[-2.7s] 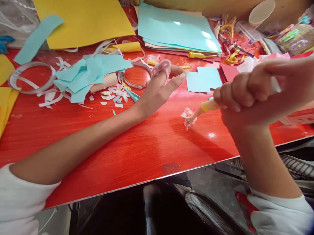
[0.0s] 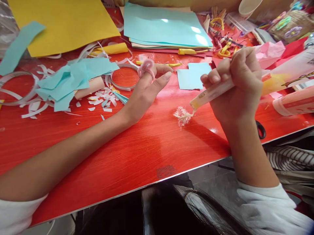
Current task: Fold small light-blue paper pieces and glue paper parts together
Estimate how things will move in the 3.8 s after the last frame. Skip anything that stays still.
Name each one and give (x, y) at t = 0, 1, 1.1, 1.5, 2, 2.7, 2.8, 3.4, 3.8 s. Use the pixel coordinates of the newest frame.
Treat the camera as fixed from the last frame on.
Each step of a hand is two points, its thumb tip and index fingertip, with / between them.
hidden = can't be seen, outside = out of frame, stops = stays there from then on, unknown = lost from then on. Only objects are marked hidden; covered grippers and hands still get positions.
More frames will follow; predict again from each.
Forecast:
translucent glue stick with yellow tip: (215, 91) (216, 99) (200, 107) (199, 109) (200, 107) (233, 100) (199, 115) (198, 117) (233, 91)
right hand: (234, 51)/(238, 68) (216, 67)/(229, 92) (206, 74)/(222, 97) (203, 75)/(219, 102) (202, 79)/(220, 100) (232, 70)/(248, 107) (196, 96)/(211, 118) (205, 92)/(220, 114) (236, 65)/(262, 95)

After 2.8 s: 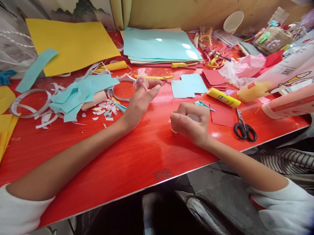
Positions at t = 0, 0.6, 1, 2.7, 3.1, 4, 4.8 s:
translucent glue stick with yellow tip: (185, 122) (185, 124) (210, 102) hidden (181, 125) (187, 126) (184, 122)
right hand: (181, 107)/(197, 124) (189, 104)/(203, 121) (208, 83)/(231, 105) unknown

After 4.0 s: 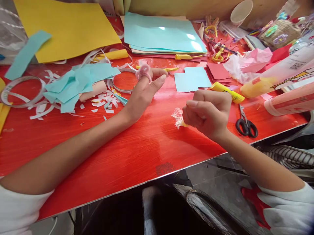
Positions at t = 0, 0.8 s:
right hand: (184, 103)/(201, 120) (184, 97)/(199, 116)

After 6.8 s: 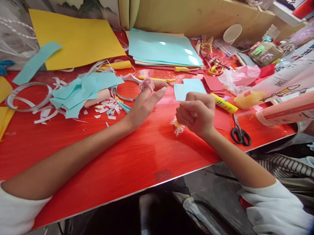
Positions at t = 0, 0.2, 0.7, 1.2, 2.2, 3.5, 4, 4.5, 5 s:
translucent glue stick with yellow tip: (185, 119) (186, 118) (190, 120) (188, 127) (184, 121) (202, 104) (205, 106) (212, 98) (204, 104)
right hand: (182, 104)/(199, 115) (182, 104)/(197, 116) (184, 108)/(200, 119) (182, 110)/(198, 123) (178, 110)/(192, 125) (203, 84)/(221, 100) (202, 88)/(221, 108) (201, 85)/(222, 100) unknown

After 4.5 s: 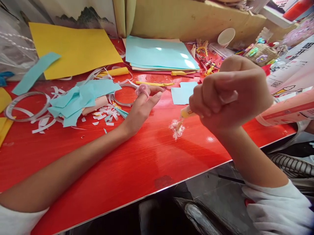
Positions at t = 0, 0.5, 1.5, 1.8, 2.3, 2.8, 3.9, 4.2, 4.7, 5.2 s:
translucent glue stick with yellow tip: (206, 104) (200, 110) (190, 117) (196, 115) (189, 118) (210, 103) (209, 115) (187, 123) (186, 124) (199, 113)
left hand: (159, 94)/(164, 92) (160, 95)/(164, 93) (159, 94)/(164, 94) (159, 94)/(164, 93) (159, 94)/(165, 94) (158, 94)/(165, 93) (152, 89)/(161, 90) (151, 89)/(160, 91) (151, 90)/(161, 91) (158, 93)/(164, 93)

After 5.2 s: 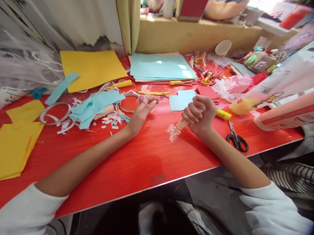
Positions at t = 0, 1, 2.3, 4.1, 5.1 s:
translucent glue stick with yellow tip: (190, 117) (186, 130) (180, 136) (207, 116) (180, 136)
right hand: (197, 96)/(203, 111) (185, 104)/(176, 106) (180, 118)/(190, 131) (209, 90)/(226, 115) (178, 121)/(188, 134)

